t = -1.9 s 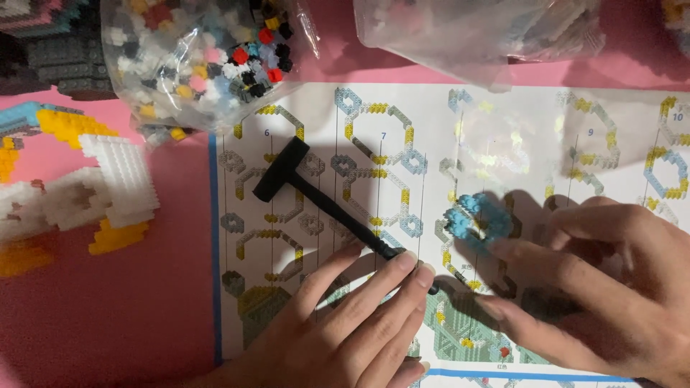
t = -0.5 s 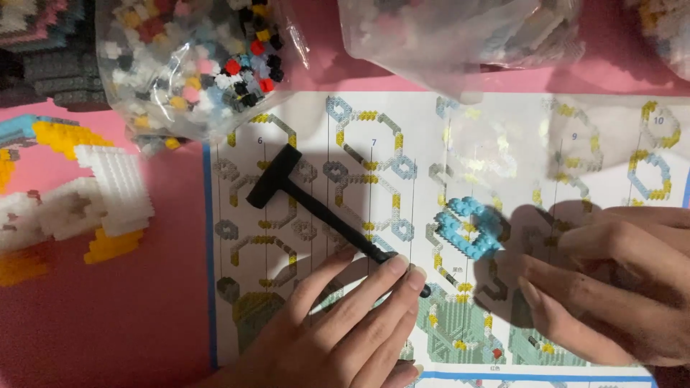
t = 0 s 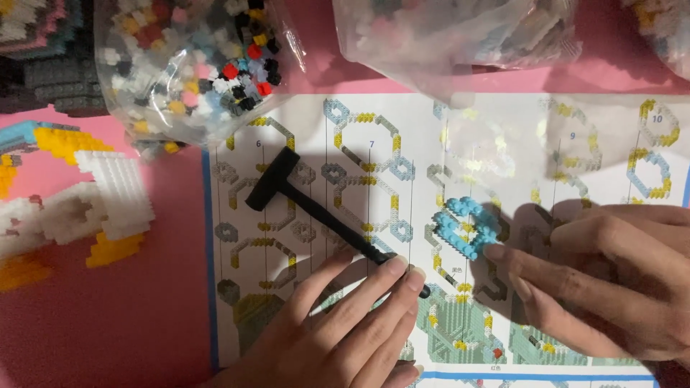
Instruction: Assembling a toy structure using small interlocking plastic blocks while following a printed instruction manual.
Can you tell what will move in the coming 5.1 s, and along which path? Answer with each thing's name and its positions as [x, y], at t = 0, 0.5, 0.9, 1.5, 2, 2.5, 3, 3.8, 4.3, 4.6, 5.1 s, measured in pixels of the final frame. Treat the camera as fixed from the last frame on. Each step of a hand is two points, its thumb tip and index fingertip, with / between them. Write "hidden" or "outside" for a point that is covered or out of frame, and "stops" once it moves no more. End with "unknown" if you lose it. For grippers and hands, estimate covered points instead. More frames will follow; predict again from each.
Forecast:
light blue block ring assembly: [466, 226] [466, 226] [466, 226] [465, 229] [466, 226] [465, 224] [475, 237] [497, 267] [493, 364] [471, 352] [475, 386]
left hand: [423, 364]/[415, 303] [421, 330]/[424, 297] [420, 325]/[424, 295] [421, 332]/[424, 294] [420, 327]/[424, 296] [414, 331]/[420, 300] [426, 383]/[416, 313] outside/[430, 363] outside/[452, 377] [451, 378]/[451, 370] [447, 382]/[434, 382]
right hand: [539, 271]/[507, 263] [518, 283]/[518, 252] [516, 269]/[503, 249] [502, 265]/[516, 233] [504, 257]/[505, 223] [476, 309]/[483, 209] [453, 385]/[429, 220] [476, 306]/[507, 238] outside/[493, 318] [502, 364]/[490, 347] outside/[461, 377]

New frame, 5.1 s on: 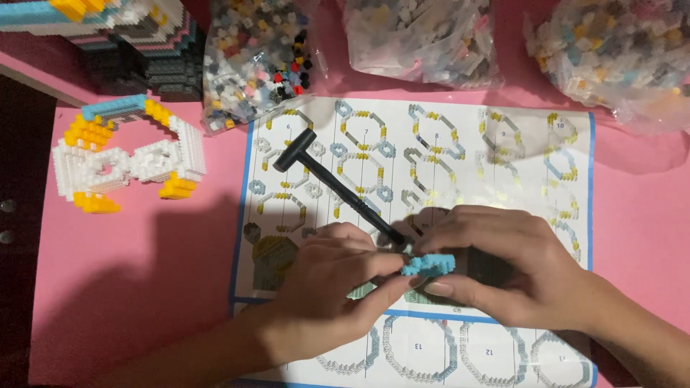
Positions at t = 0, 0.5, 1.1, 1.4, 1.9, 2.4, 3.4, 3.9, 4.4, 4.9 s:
light blue block ring assembly: [429, 265] [426, 269] [418, 273] [419, 271] [419, 266] [422, 269] [429, 259] [436, 189] [465, 180] [537, 236]
left hand: [413, 277]/[403, 267] [414, 283]/[402, 269] [391, 257]/[394, 252] [399, 266]/[393, 252] [394, 261]/[397, 255] [407, 277]/[400, 258] [411, 273]/[391, 254] [406, 272]/[381, 253] [402, 241]/[381, 203] [374, 220]/[388, 198]
right hand: [431, 287]/[419, 254] [435, 288]/[426, 254] [445, 278]/[444, 253] [443, 279]/[445, 254] [435, 278]/[439, 240] [433, 277]/[437, 242] [430, 286]/[435, 233] [440, 220]/[452, 168] [459, 215]/[474, 161] [524, 271]/[535, 282]

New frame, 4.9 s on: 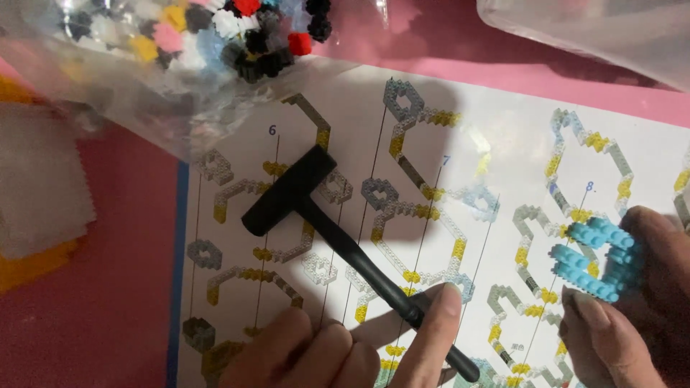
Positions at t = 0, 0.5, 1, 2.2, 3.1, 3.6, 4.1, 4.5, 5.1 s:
light blue block ring assembly: [596, 260] [598, 264] [592, 268] [581, 270] [582, 265] [621, 291] [659, 318] [657, 355] hidden
left hand: [437, 354]/[461, 293] [442, 352]/[463, 291] [441, 337]/[462, 298] [427, 338]/[465, 292] outside/[464, 290] outside outside unknown
right hand: [566, 299]/[578, 317] [583, 326]/[601, 302] [584, 316]/[624, 245] [557, 312]/[582, 260] [559, 318]/[614, 231] [588, 336]/[679, 246] [605, 365]/[685, 290] outside/[671, 352] [183, 44]/[234, 64]

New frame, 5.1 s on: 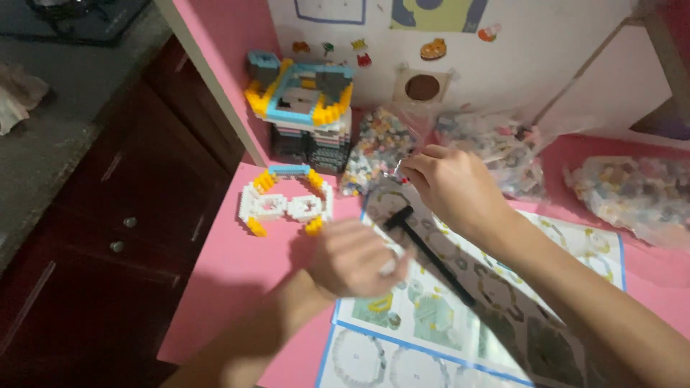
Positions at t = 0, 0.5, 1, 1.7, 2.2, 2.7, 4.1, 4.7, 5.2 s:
light blue block ring assembly: hidden hidden hidden hidden hidden hidden [527, 260] [515, 275] [507, 283]
tiny white block: hidden hidden hidden [417, 209] [414, 221] [404, 195] hidden hidden [480, 279]
left hand: [410, 246]/[374, 270] [435, 279]/[383, 292] [434, 277]/[384, 289] [408, 215]/[419, 212] [409, 221]/[422, 232] [393, 199]/[407, 191] [465, 245]/[470, 253] [476, 269]/[489, 283] [473, 272]/[484, 290]
right hand: [411, 173]/[416, 177] [409, 172]/[430, 186] [411, 174]/[424, 184] [419, 219]/[428, 214] [419, 234]/[421, 225] [421, 187]/[419, 176] [514, 277]/[524, 246] [501, 297]/[512, 260] [498, 313]/[499, 263]

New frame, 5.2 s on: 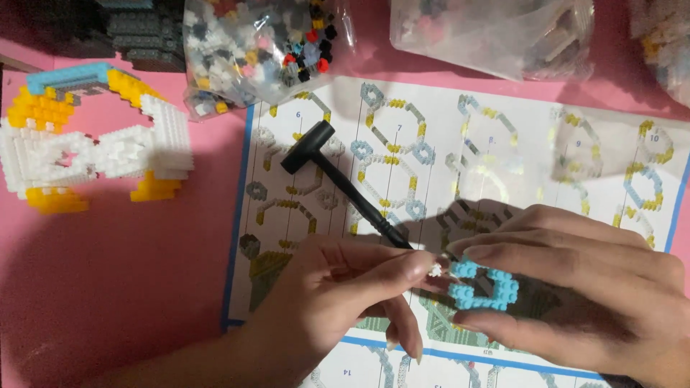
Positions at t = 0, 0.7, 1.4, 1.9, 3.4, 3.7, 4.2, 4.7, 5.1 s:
light blue block ring assembly: [483, 286] [472, 290] [468, 294] [485, 282] [489, 336] [486, 337] [477, 359] [476, 373] [492, 310]
tiny white block: [436, 269] [442, 283] [442, 287] hidden hidden hidden [560, 347] [545, 273] [541, 248]
left hand: [422, 263]/[442, 283] [431, 271]/[447, 310] [430, 271]/[443, 315] [423, 270]/[443, 267] [456, 344]/[456, 343] [462, 378]/[451, 353] outside/[450, 364] outside/[474, 352] [500, 330]/[500, 295]
right hand: [460, 335]/[471, 250] [439, 326]/[469, 258] [441, 320]/[464, 266] [455, 308]/[477, 254] [439, 373]/[491, 305] [456, 355]/[479, 340] [550, 354]/[555, 333] [547, 292]/[549, 272] [557, 249]/[554, 257]

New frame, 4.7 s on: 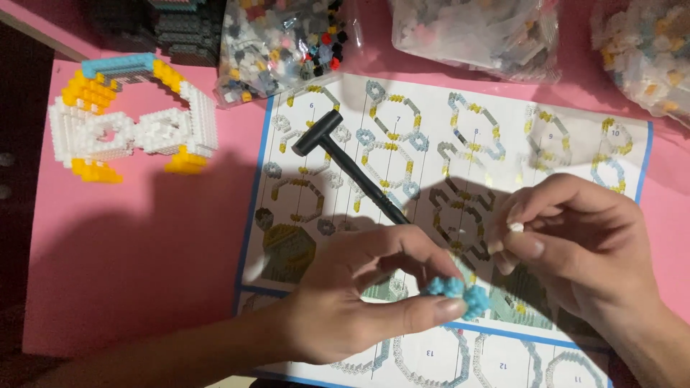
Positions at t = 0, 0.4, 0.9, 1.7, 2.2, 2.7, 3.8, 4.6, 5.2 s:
light blue block ring assembly: [457, 296] [471, 256] [452, 254] [440, 253] [443, 264] [443, 256] [442, 255] [435, 257] [435, 252]
tiny white block: [515, 227] [513, 210] [486, 228] [463, 243] hidden hidden [463, 249] [453, 247] [452, 245]
left hand: [456, 310]/[456, 280] [477, 267]/[479, 247] [449, 258]/[455, 244] [438, 252]/[450, 236] [442, 262]/[457, 242] [443, 254]/[460, 244] [440, 256]/[457, 237] [437, 253]/[453, 241] [430, 248]/[443, 228]
right hand: [517, 243]/[519, 227] [526, 211]/[524, 217] [494, 237]/[486, 223] [476, 248]/[461, 239] [472, 260]/[462, 257] [475, 252]/[470, 245] [468, 263]/[472, 249] [460, 259]/[463, 246] [464, 255]/[463, 249]

